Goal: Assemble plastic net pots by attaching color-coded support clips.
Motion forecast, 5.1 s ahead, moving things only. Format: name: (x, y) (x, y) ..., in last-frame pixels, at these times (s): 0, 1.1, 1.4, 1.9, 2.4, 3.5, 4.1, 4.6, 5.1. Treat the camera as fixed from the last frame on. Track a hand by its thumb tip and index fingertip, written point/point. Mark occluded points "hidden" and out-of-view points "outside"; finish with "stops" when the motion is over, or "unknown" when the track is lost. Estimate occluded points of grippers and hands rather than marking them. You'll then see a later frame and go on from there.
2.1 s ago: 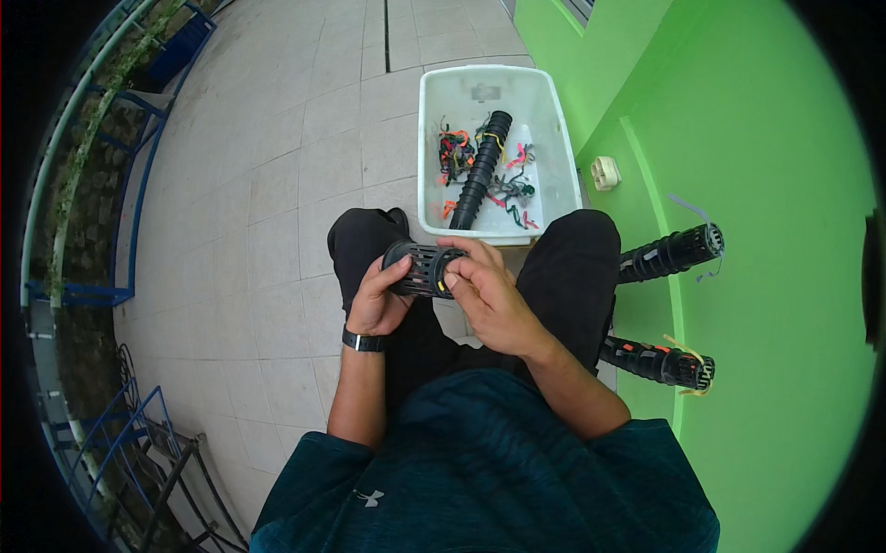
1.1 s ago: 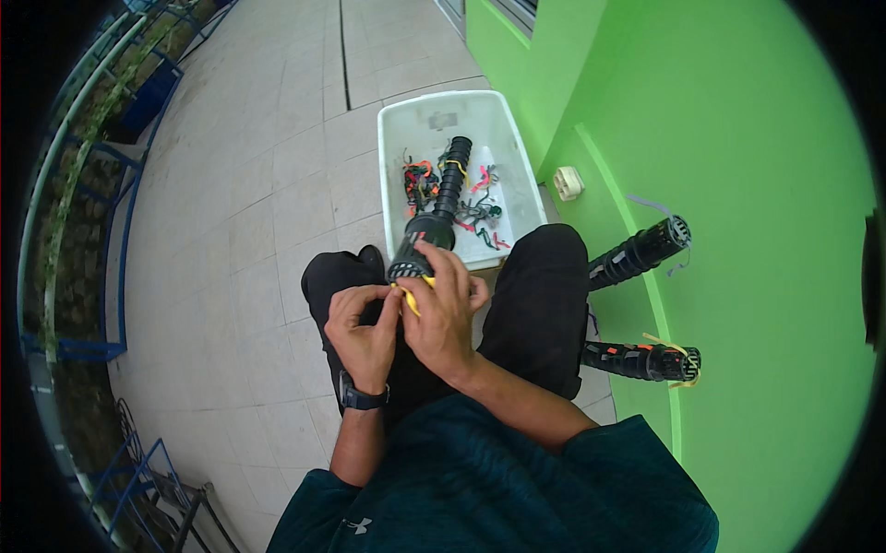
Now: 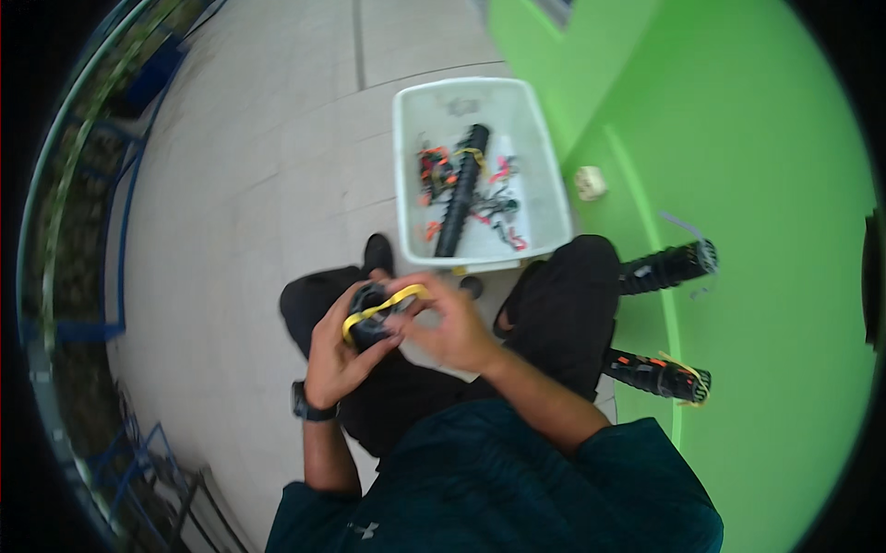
black slotted net pot: (371, 315) (368, 342) (372, 345) (386, 342) (375, 342) (720, 393) (701, 380) stops
yellow fabric strip: (381, 306) (371, 338) (372, 347) (406, 351) (385, 345) (723, 382) (718, 368) stops
black slotted net pot: (425, 288) (425, 288) (425, 288) (425, 288) (425, 288) (425, 288) (425, 288) (425, 288) (433, 306)
left hand: (399, 341)/(375, 284) (376, 356)/(373, 332) (375, 351)/(376, 338) (385, 346)/(383, 341) (371, 350)/(370, 343) (420, 304)/(422, 277) (397, 271)/(392, 249) (422, 294)/(405, 301) (419, 313)/(420, 314)
right hand: (394, 321)/(400, 285) (399, 333)/(392, 326) (394, 337)/(396, 332) (402, 330)/(409, 328) (398, 346)/(394, 321) (709, 397)/(742, 391) (700, 382)/(728, 374) (711, 297)/(731, 278) (512, 242)/(520, 240)

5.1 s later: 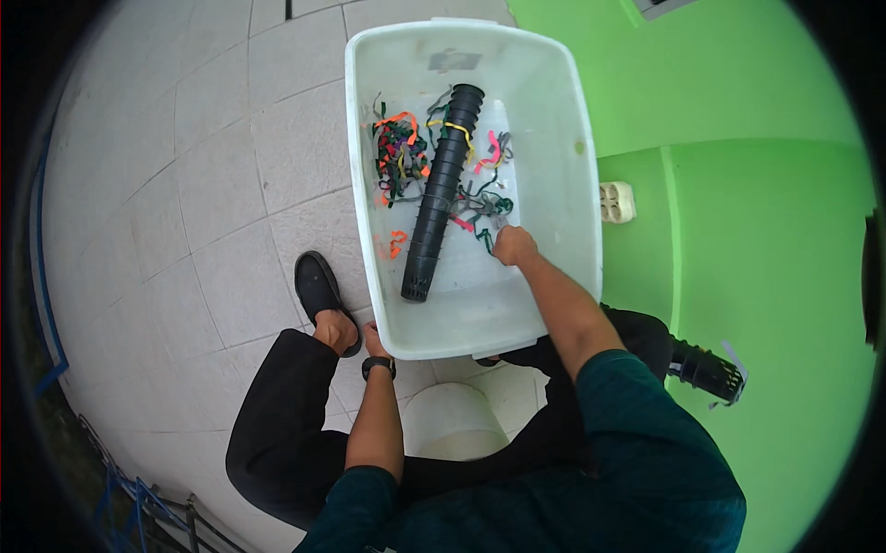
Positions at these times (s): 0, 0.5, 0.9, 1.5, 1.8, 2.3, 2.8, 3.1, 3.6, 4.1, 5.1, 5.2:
black slotted net pot: (407, 352) (422, 378) (430, 494) (456, 542) outside outside outside outside (482, 536) outside outside outside
green fabric strip: (487, 239) (476, 237) (511, 285) (611, 436) (563, 504) (546, 499) (502, 507) (491, 507) (560, 520) (587, 484) (567, 549) (570, 544)
left hand: (376, 321)/(376, 320) (413, 371)/(412, 363) (433, 498)/(434, 446) (457, 492)/(442, 479) (524, 507)/(551, 459) (492, 498)/(513, 477) (511, 499)/(513, 485) (495, 504)/(495, 492) (477, 477)/(469, 462) (437, 538)/(434, 520) outside/(465, 521) (472, 550)/(467, 519)
right hand: (494, 248)/(502, 243) (478, 233)/(479, 230) (542, 274)/(549, 272) (618, 419)/(596, 410) (573, 492)/(548, 495) (585, 486)/(571, 489) (563, 476)/(557, 457) (492, 510)/(478, 493) (675, 452)/(652, 445) (590, 467)/(584, 455) (552, 535)/(551, 525) (551, 528)/(549, 518)

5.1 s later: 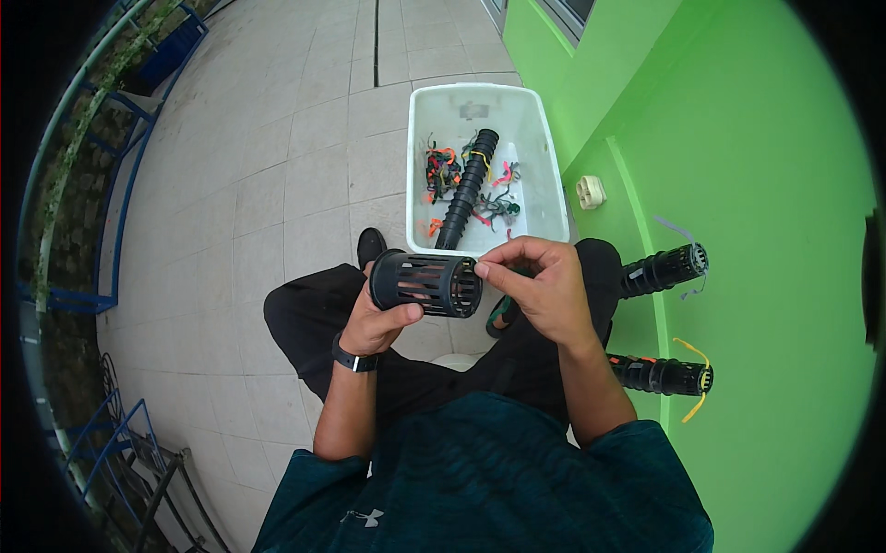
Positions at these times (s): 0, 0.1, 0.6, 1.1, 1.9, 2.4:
black slotted net pot: (426, 283) (428, 281) (441, 277) (448, 297) (437, 288) (431, 282)
green fabric strip: (501, 307) (506, 310) (507, 304) (503, 318) (505, 301) (506, 288)
left hand: (417, 312)/(420, 264) (418, 308)/(421, 263) (431, 300)/(437, 263) (434, 331)/(445, 282) unknown
right hand: (481, 272)/(482, 269) (481, 270)/(482, 266) (496, 264)/(502, 245) (481, 302)/(483, 252) (481, 304)/(483, 286) (515, 268)/(499, 262)

